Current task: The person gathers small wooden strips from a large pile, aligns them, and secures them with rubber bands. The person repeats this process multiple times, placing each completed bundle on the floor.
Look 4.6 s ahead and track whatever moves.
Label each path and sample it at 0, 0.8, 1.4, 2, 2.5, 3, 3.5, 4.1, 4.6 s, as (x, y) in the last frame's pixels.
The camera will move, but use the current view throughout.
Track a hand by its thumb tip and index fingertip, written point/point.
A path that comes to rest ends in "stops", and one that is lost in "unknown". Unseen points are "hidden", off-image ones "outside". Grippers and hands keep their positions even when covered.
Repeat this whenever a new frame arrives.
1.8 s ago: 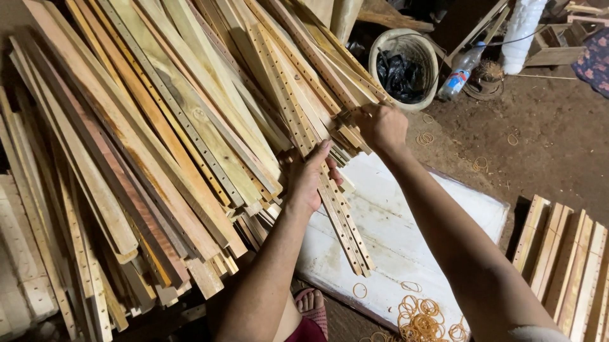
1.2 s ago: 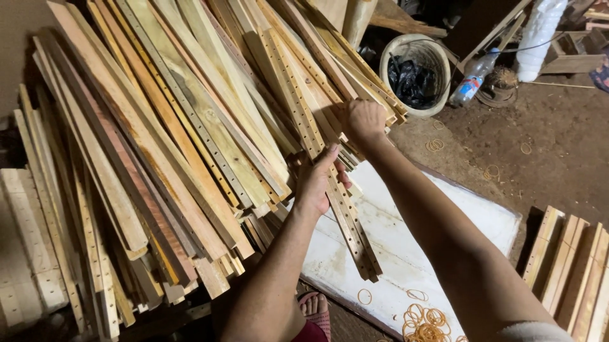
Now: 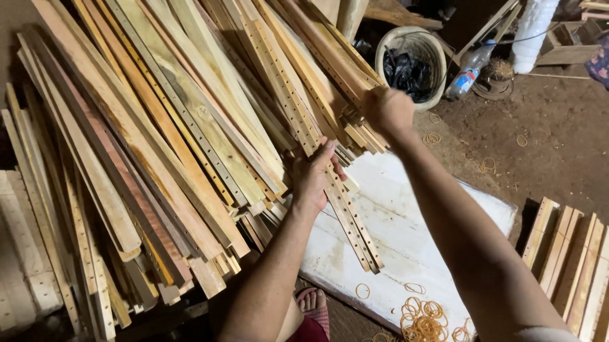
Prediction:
bundle of drilled wooden strips: (316, 150) (314, 146) (324, 150) (367, 160) (361, 150) (312, 139) (310, 144) (357, 156) (341, 173)
reddish wooden strip: (322, 52) (325, 55) (343, 108) hidden hidden hidden hidden hidden hidden
left hand: (332, 143)/(326, 147) (332, 146)/(328, 144) (338, 156)/(333, 158) (402, 191)/(383, 186) (402, 181)/(388, 167) (342, 147)/(329, 145) (343, 153)/(327, 153) (387, 187)/(371, 180) (364, 201)/(352, 185)
right hand: (368, 100)/(371, 103) (366, 110)/(373, 112) (381, 202)/(375, 220) (373, 293)/(388, 251) (372, 269)/(381, 228) (334, 167)/(318, 150) (371, 218)/(366, 221) (365, 280)/(373, 237) (275, 211)/(279, 202)

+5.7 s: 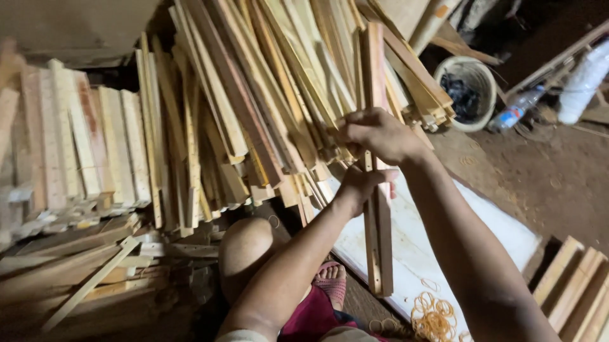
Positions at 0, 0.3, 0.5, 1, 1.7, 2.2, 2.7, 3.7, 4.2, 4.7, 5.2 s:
bundle of drilled wooden strips: (375, 160) (391, 164) (410, 162) (469, 213) (430, 275) (416, 286) (421, 308) (450, 292) (432, 291) (440, 288) (420, 295)
yellow drilled wooden strip: (300, 66) (426, 134) (442, 155) hidden hidden hidden hidden hidden hidden hidden hidden
orange rubber band: hidden hidden hidden hidden hidden hidden hidden (460, 302) (504, 297) (500, 274) (571, 291)
left hand: (401, 180)/(393, 171) (408, 162)/(408, 178) (425, 169)/(426, 163) (484, 236)/(469, 227) (463, 301)/(443, 271) (470, 305)/(465, 281) (481, 323)/(469, 301) (498, 292)/(497, 277) (492, 298)/(497, 270) (501, 299)/(502, 282) (483, 306)/(479, 288)
right hand: (340, 135)/(342, 143) (417, 240)/(407, 225) (422, 280)/(413, 269) (464, 297)/(464, 282) (508, 220)/(491, 228) (536, 245)/(504, 241) (565, 260)/(499, 244) (463, 301)/(463, 303) (506, 304)/(507, 304) (504, 274)/(497, 279) (595, 278)/(573, 275)

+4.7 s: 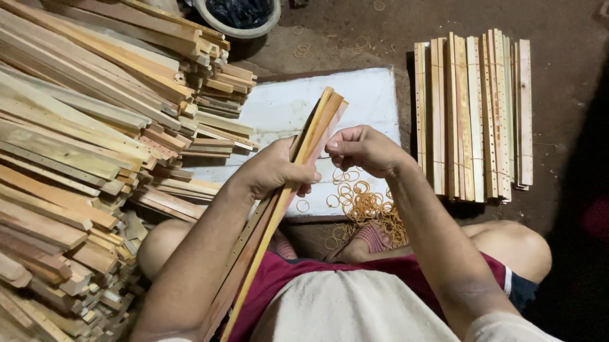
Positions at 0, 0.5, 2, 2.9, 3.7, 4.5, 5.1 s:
bundle of drilled wooden strips: (269, 214) (282, 222) (222, 215) (281, 233) (275, 224) (273, 227) (285, 235)
orange rubber band: (328, 149) (349, 131) (127, 291) outside hidden hidden hidden
orange rubber band: hidden hidden hidden (349, 133) (321, 153) (318, 154) (326, 138)
left hand: (317, 180)/(318, 161) (329, 187)/(325, 172) (347, 205)/(329, 178) (332, 166)/(318, 165) (326, 160)/(314, 151) (321, 170)/(311, 162) (329, 188)/(320, 181)
right hand: (329, 147)/(331, 153) (352, 106)/(343, 116) (320, 123)/(322, 127) (344, 125)/(345, 124) (322, 148)/(322, 153) (313, 151)/(317, 159) (318, 113)/(311, 122)

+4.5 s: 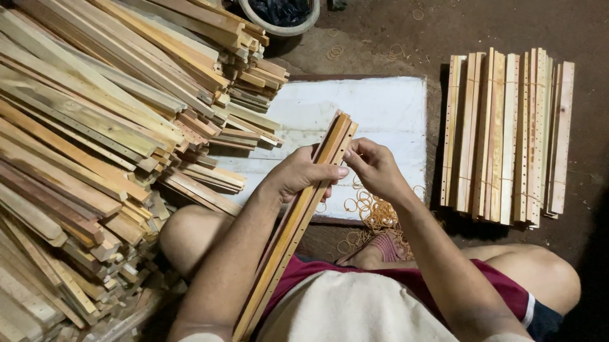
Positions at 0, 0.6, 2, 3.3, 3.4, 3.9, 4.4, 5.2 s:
bundle of drilled wooden strips: (293, 223) (302, 233) (493, 99) (491, 131) (491, 131) (491, 131) hidden hidden
bundle of pale drilled wooden strips: hidden hidden hidden hidden hidden (66, 115) (61, 110) (81, 94)
orange rubber band: (344, 156) (357, 140) hidden hidden hidden hidden hidden hidden
left hand: (348, 172)/(337, 163) (351, 191)/(343, 184) (488, 139)/(470, 136) (288, 95)/(308, 104) (266, 98)/(273, 98) (205, 111)/(209, 109) (205, 124)/(205, 119) (175, 133)/(180, 126)
right hand: (339, 153)/(342, 161) (353, 114)/(343, 123) (472, 163)/(499, 146) (316, 129)/(320, 122) (303, 126)/(310, 115) (215, 108)/(214, 99) (137, 143)/(145, 134) (164, 113)/(169, 122)

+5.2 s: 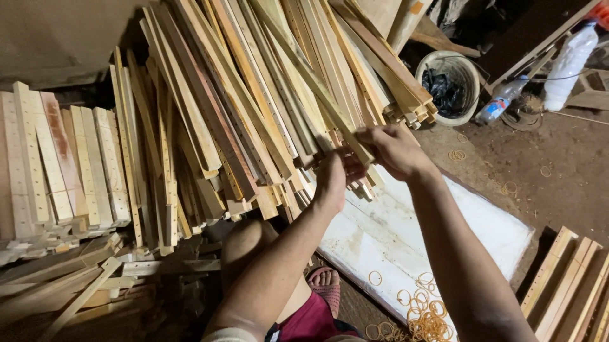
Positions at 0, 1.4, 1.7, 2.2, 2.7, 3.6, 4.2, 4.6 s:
bundle of pale drilled wooden strips: (309, 81) (265, 108) (261, 108) (272, 105) (266, 107) (299, 141) (366, 198) (318, 184)
left hand: (348, 152)/(354, 148) (287, 122)/(304, 151) (285, 125)/(299, 135) (294, 123)/(309, 151) (293, 125)/(304, 143) (315, 125)/(315, 128) (382, 213)/(374, 222) (343, 209)/(343, 217)
right hand: (360, 135)/(351, 141) (317, 141)/(319, 132) (317, 172)/(316, 169) (336, 165)/(334, 165) (336, 169)/(338, 148) (348, 268)/(336, 250) (361, 275)/(354, 274) (337, 153)/(336, 157)

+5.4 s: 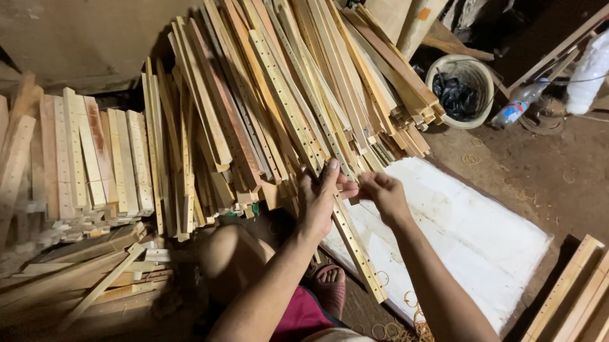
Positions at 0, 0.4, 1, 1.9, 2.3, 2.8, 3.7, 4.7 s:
bundle of pale drilled wooden strips: (317, 166) (312, 162) (292, 160) (284, 164) stops
left hand: (336, 159)/(339, 174) (331, 157)/(319, 171) (307, 159)/(304, 159) (306, 168)/(300, 164) (309, 160)/(271, 169) (316, 165)/(305, 166) (315, 169)/(303, 167) (316, 168)/(308, 167)
right hand: (360, 174)/(359, 180) (387, 200)/(383, 205) (351, 192)/(359, 181) (372, 216)/(355, 215) (367, 261)/(383, 278) (358, 182)/(360, 175) (368, 159)/(372, 170) (326, 140)/(326, 137)

